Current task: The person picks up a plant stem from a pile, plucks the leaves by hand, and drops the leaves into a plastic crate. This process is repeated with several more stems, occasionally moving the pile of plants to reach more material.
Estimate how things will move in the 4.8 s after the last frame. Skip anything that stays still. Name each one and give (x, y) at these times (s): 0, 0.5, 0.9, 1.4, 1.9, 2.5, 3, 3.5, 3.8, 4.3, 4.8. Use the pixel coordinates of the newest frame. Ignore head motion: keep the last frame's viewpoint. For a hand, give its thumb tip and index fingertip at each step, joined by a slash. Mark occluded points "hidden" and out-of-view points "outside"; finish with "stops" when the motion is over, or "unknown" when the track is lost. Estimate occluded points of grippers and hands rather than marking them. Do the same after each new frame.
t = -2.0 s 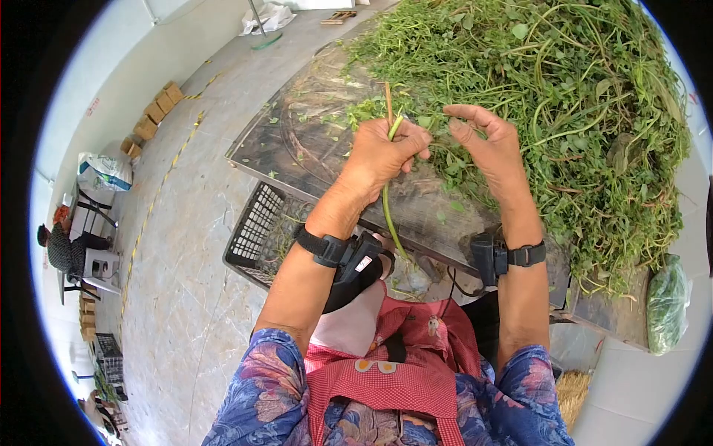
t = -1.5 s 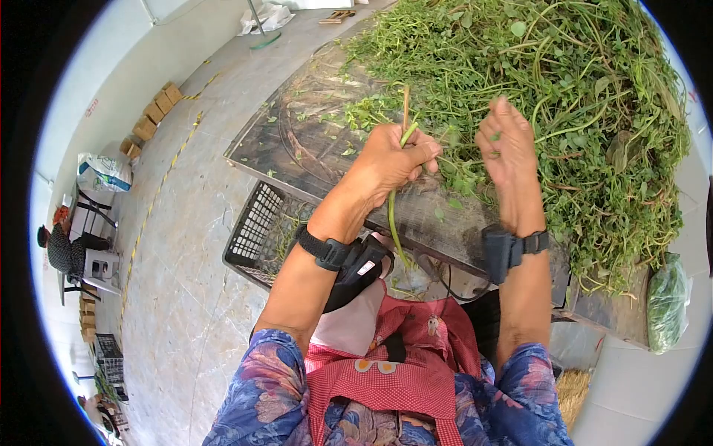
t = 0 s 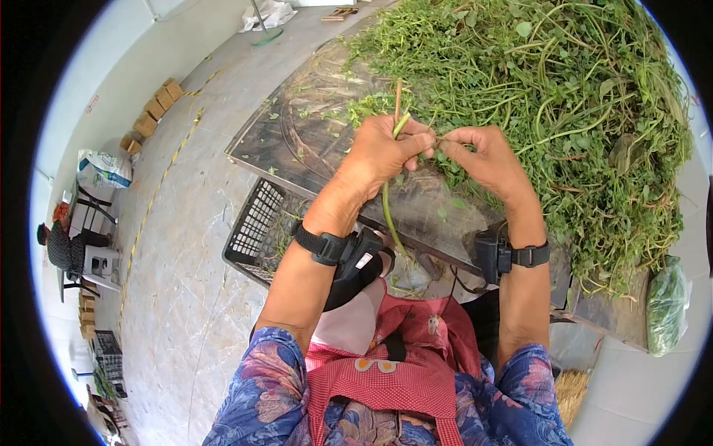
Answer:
green stem with brown end: (387, 181) (393, 179) (394, 176) (394, 180) (392, 187) (375, 177) (260, 190) (256, 241) hidden hidden hidden
long curved leafy stem: hidden hidden hidden hidden hidden (436, 138) (436, 138) (419, 128) (436, 88) (452, 98) (430, 139)
left hand: (432, 134)/(428, 138) (432, 130)/(433, 137) (418, 114)/(429, 120) (432, 129)/(434, 130) (440, 145)/(439, 150) (415, 119)/(417, 130) (260, 128)/(266, 132) (247, 209)/(248, 213) (250, 188)/(232, 184) (442, 104)/(442, 113) (430, 117)/(431, 114)
right hand: (445, 149)/(445, 150) (492, 108)/(487, 118) (450, 118)/(441, 128) (475, 116)/(469, 124) (457, 131)/(451, 119) (484, 110)/(484, 105) (496, 116)/(491, 111) (469, 149)/(471, 139) (478, 118)/(485, 115) (442, 126)/(445, 125) (456, 115)/(454, 121)

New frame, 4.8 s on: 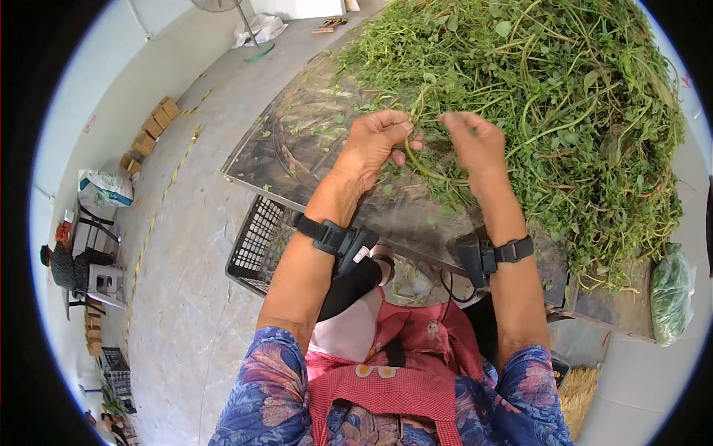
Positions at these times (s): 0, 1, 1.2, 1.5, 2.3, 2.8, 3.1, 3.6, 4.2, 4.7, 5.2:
long curved leafy stem: (408, 149) (419, 169) (417, 163) (411, 160) (411, 159) (396, 146) (393, 134) (390, 133) (405, 141) (411, 148) (407, 132)
left hand: (412, 126)/(414, 123) (425, 135)/(426, 123) (418, 131)/(420, 119) (413, 128)/(416, 119) (425, 129)/(424, 124) (373, 100)/(377, 98) (365, 102)/(371, 99) (369, 103)/(372, 101) (380, 103)/(388, 98) (395, 107)/(400, 103) (376, 98)/(384, 95)
right hand: (437, 122)/(437, 128) (433, 117)/(440, 123) (457, 113)/(451, 120) (465, 109)/(456, 110) (446, 121)/(448, 115) (470, 117)/(465, 113) (450, 131)/(446, 128) (424, 132)/(418, 143) (456, 114)/(445, 126) (429, 122)/(428, 136) (425, 138)/(418, 135)

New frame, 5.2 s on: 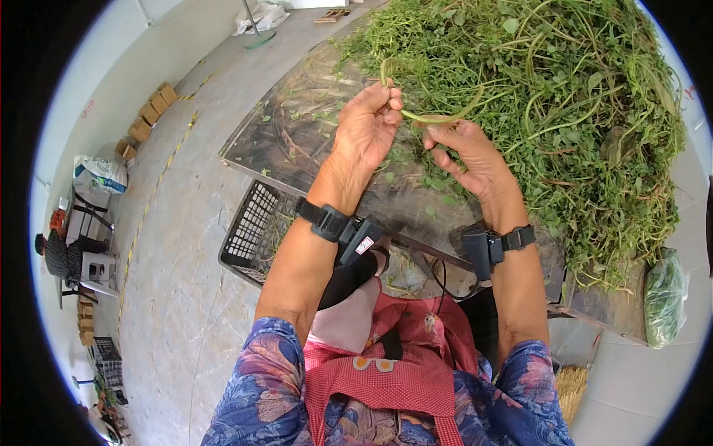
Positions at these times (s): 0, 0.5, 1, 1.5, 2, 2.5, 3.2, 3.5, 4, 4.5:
long curved leafy stem: (417, 117) (411, 146) (425, 154) (411, 175) (408, 167) (412, 180) (400, 182) (396, 182) stops
left hand: (383, 85)/(391, 82) (397, 91)/(409, 92) (436, 123)/(446, 128) (430, 125)/(435, 136) (420, 109)/(434, 114) (432, 124)/(446, 130) (432, 123)/(437, 136) stops
right hand: (431, 126)/(423, 124) (490, 104)/(479, 101) (475, 101)/(464, 104) (444, 122)/(443, 127) (474, 107)/(469, 108) (453, 114)/(450, 96) (448, 117)/(449, 117) (475, 100)/(469, 104) (447, 118)/(448, 110) (453, 115)/(456, 115)

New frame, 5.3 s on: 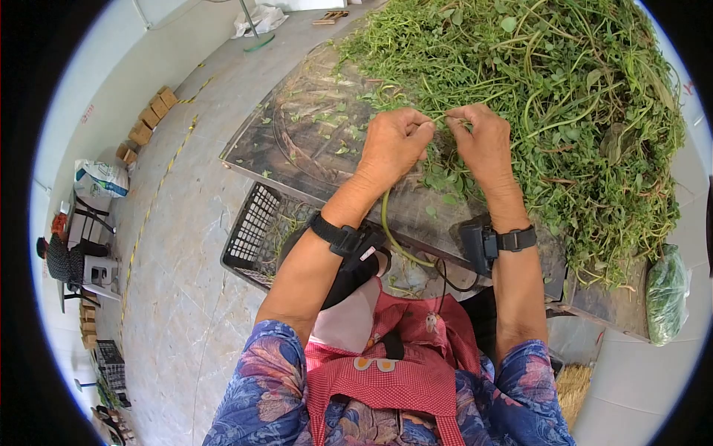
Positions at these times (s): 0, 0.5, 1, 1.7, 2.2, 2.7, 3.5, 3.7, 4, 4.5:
long curved leafy stem: (387, 192) (389, 186) (385, 185) (375, 176) (379, 180) (253, 184) hidden hidden hidden hidden
handful of plucked leaves: hidden (481, 119) (488, 119) (499, 119) (505, 119) (511, 119) (526, 128) (517, 130) hidden hidden
thin leafy sprig: hidden hidden hidden hidden hidden hidden hidden hidden (433, 125) (441, 111)
left hand: (431, 128)/(429, 131) (430, 119)/(433, 125) (429, 116)/(433, 124) (406, 104)/(417, 120) (421, 116)/(428, 130) (233, 111)/(248, 112) (398, 104)/(392, 93) (416, 123)/(408, 115) (434, 118)/(430, 123) (435, 117)/(426, 113)
right hand: (451, 122)/(450, 112) (493, 97)/(487, 97) (451, 122)/(449, 112) (515, 91)/(505, 102) (452, 115)/(451, 107) (526, 94)/(514, 98) (548, 99)/(532, 93) (543, 98)/(523, 97) (484, 98)/(477, 104) (459, 108)/(454, 105)

